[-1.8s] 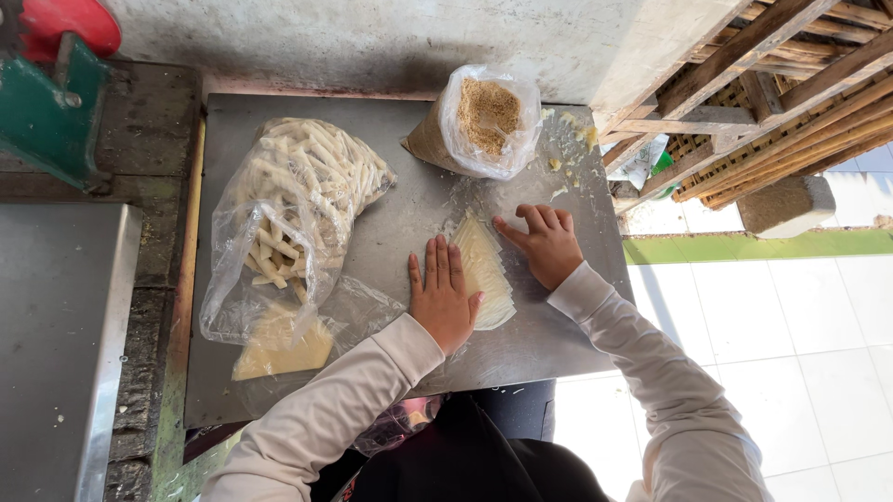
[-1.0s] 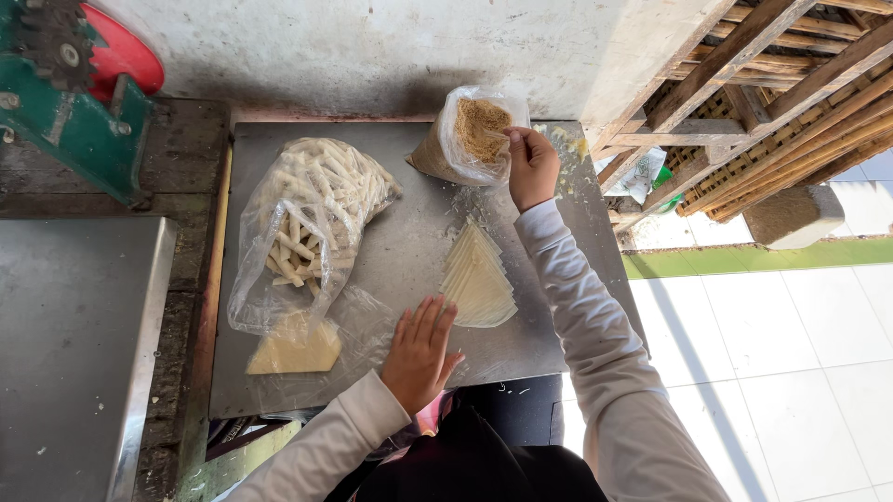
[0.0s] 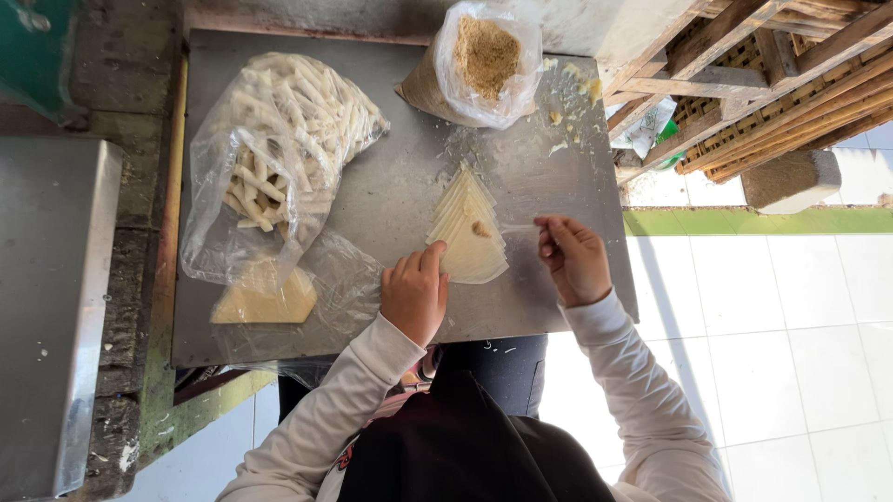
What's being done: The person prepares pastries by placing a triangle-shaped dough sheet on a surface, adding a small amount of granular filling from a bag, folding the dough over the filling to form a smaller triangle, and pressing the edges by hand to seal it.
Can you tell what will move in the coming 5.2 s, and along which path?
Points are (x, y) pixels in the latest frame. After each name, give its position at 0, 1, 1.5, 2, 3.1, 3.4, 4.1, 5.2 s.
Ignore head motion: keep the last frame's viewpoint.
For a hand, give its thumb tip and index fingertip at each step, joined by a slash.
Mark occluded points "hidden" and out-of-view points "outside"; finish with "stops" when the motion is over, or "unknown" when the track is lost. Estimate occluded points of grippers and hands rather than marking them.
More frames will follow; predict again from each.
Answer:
small clear plastic spoon: (502, 229) (565, 188) (484, 61) stops
left hand: (445, 278)/(442, 247) (454, 273)/(450, 238) (461, 271)/(464, 237) (466, 269)/(474, 239) (462, 267)/(462, 238) (455, 259)/(457, 233) (456, 255)/(460, 240) (456, 243)/(451, 228)
right hand: (557, 223)/(542, 224) (599, 201)/(577, 200) (522, 156)/(541, 125) (496, 272)/(504, 262) (477, 265)/(470, 257) (470, 261)/(475, 250) (473, 266)/(475, 252) (469, 239)/(472, 231)

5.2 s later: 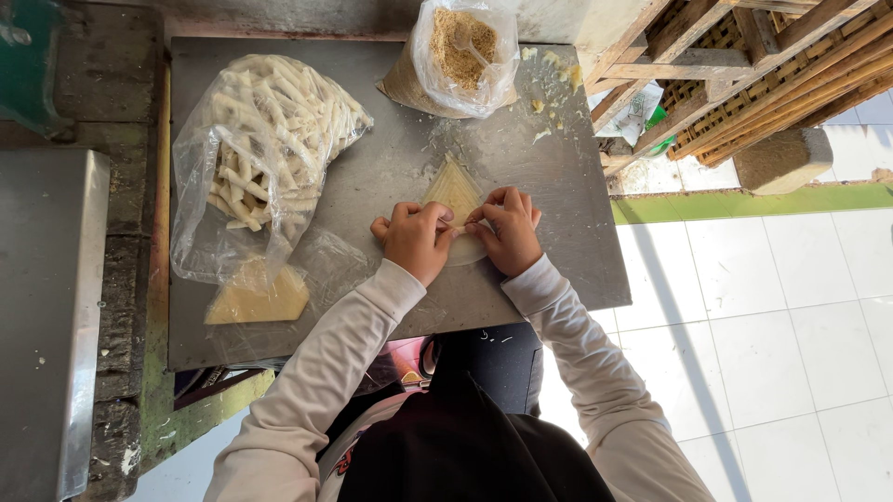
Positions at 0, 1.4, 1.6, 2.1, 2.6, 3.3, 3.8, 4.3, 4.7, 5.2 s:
small clear plastic spoon: (472, 49) (472, 49) (472, 49) (472, 49) (471, 48) (480, 60) (507, 98) (479, 235) (481, 238) (507, 217)
triangular dough sheet: (459, 220) (456, 176) (450, 136) (314, 184) (262, 216) stops
left hand: (455, 234)/(449, 219) (435, 246)/(436, 221) (434, 246)/(436, 224) (438, 243)/(428, 218) (436, 247)/(419, 217) (437, 247)/(421, 216) (436, 251)/(423, 220) (433, 252)/(426, 221) (433, 246)/(430, 218) (451, 244)/(454, 215)
right hand: (468, 229)/(471, 221) (443, 184)/(443, 175) (426, 147)/(437, 129) (263, 202)/(254, 174) (482, 68)/(498, 55) (499, 70)/(501, 68) (533, 95)/(529, 98) (521, 242)/(515, 237) (521, 242)/(510, 234) (548, 223)/(537, 217)

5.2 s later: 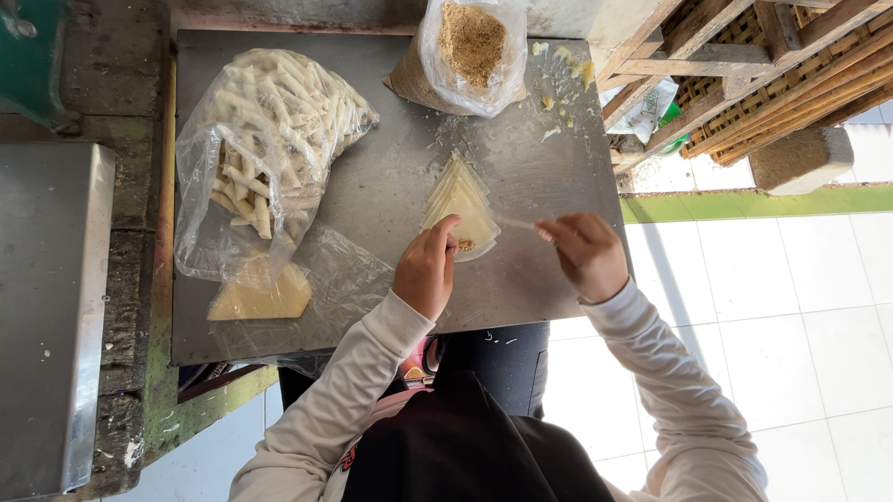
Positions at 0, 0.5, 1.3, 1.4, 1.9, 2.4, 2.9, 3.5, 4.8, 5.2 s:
small clear plastic spoon: (511, 222) (469, 61) stops
left hand: (453, 248)/(456, 220) (458, 246)/(462, 217) (456, 252)/(462, 219) (456, 253)/(462, 218) (457, 253)/(458, 215) (448, 254)/(462, 225) (454, 244)/(451, 216) (453, 238)/(455, 220) (454, 229)/(447, 204) (450, 218)/(444, 198)
right hand: (552, 228)/(541, 222) (499, 120)/(521, 98) (490, 244)/(495, 239) (484, 245)/(491, 237) (470, 253)/(466, 244) (465, 259)/(464, 244) (460, 241)/(466, 234) (467, 237)/(467, 234) (465, 226)/(469, 216) (464, 219)/(468, 211)

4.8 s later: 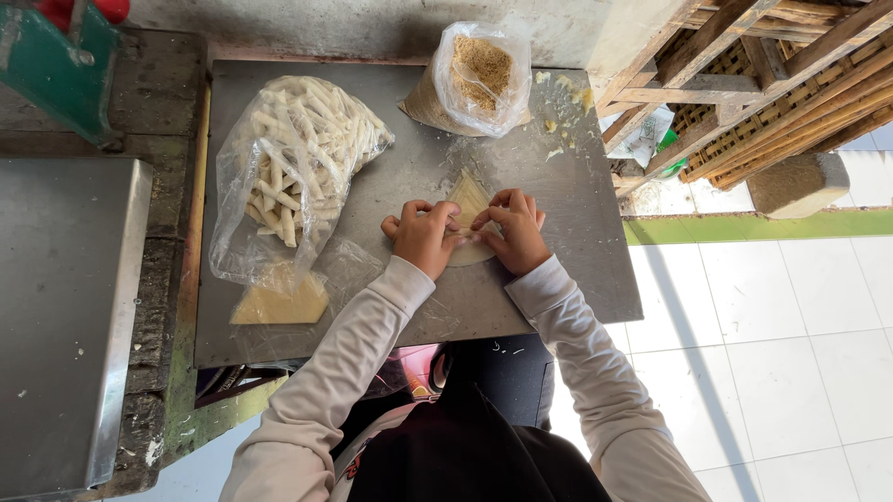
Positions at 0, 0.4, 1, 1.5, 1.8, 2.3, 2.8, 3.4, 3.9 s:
small clear plastic spoon: (479, 82) (479, 82) (479, 82) (479, 82) (479, 82) (479, 82) (480, 76) (494, 85) (490, 201)
triangular dough sheet: (467, 224) (466, 224) (462, 207) (455, 200) (452, 179) (270, 231) (262, 243) stops
left hand: (464, 239)/(457, 215) (460, 229)/(454, 209) (452, 199)/(434, 164) (446, 206)/(449, 185) (435, 184)/(433, 159) (254, 256)/(222, 237) (402, 265)/(389, 247) (438, 242)/(433, 213) (429, 244)/(419, 218)
right hand: (474, 236)/(478, 226) (473, 230)/(477, 222) (463, 195)/(480, 183) (480, 225)/(470, 215) (478, 237)/(465, 224) (527, 153)/(539, 136) (506, 95)/(509, 94) (517, 95)/(517, 94) (534, 210)/(529, 207)

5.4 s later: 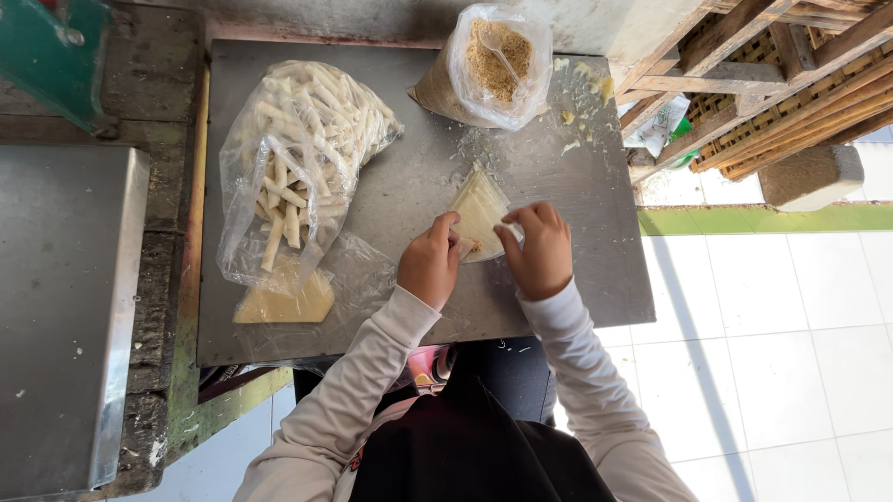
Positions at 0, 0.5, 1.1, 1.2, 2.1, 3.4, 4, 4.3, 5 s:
triangular dough sheet: (477, 224) (476, 225) (475, 224) (475, 224) (467, 216) (468, 223) (461, 210) (457, 189) (455, 201)
left hand: (460, 247)/(456, 217) (462, 250)/(457, 218) (461, 250)/(458, 218) (460, 250)/(459, 219) (455, 240)/(455, 213) (458, 237)/(458, 219) (451, 213)/(445, 188) (445, 172)/(423, 134) (451, 199)/(445, 178)
right hand: (499, 229)/(509, 219) (491, 238)/(497, 233) (485, 245)/(487, 242) (479, 247)/(476, 241) (467, 235)/(472, 228) (474, 237)/(475, 227) (466, 211)/(469, 198) (454, 169)/(471, 150) (542, 177)/(538, 173)

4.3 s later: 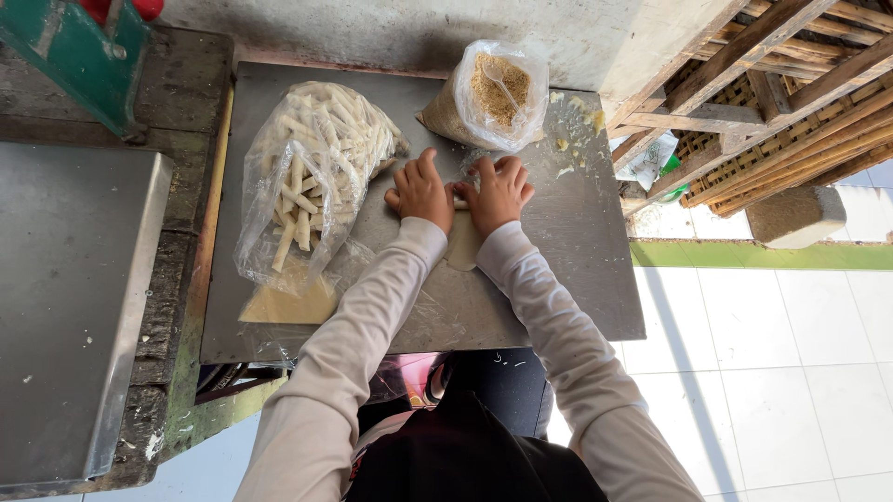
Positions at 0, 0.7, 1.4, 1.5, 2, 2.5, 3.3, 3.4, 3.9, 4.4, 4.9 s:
small clear plastic spoon: (501, 86) (501, 86) (499, 81) (498, 85) (498, 85) (520, 111) (503, 234) (499, 238) (510, 241) (508, 105) (508, 105)
triangular dough sheet: (460, 204) (459, 210) (288, 225) (297, 226) (310, 245) stops
triangular dough sheet: (463, 245) (463, 245) (463, 245) (463, 245) (463, 245) (463, 245) (477, 229) (479, 229) (478, 229) (491, 229) (489, 223)
left hand: (450, 188)/(430, 153) (455, 209)/(450, 189) (294, 236)/(271, 209) (306, 236)/(283, 204) (262, 230)/(213, 206) (278, 217)/(223, 194) (447, 257)/(440, 230) (444, 255)/(437, 232) (444, 251)/(436, 227) (462, 244)/(462, 216) (471, 248)/(473, 214)
right hand: (458, 185)/(474, 168) (539, 190)/(536, 187) (514, 109)/(529, 105) (514, 108)/(523, 101) (521, 98)/(521, 98) (543, 112)/(540, 109) (549, 236)/(543, 233) (541, 237)/(538, 233) (562, 244)/(546, 236) (538, 117)/(550, 112) (508, 243)/(517, 235)

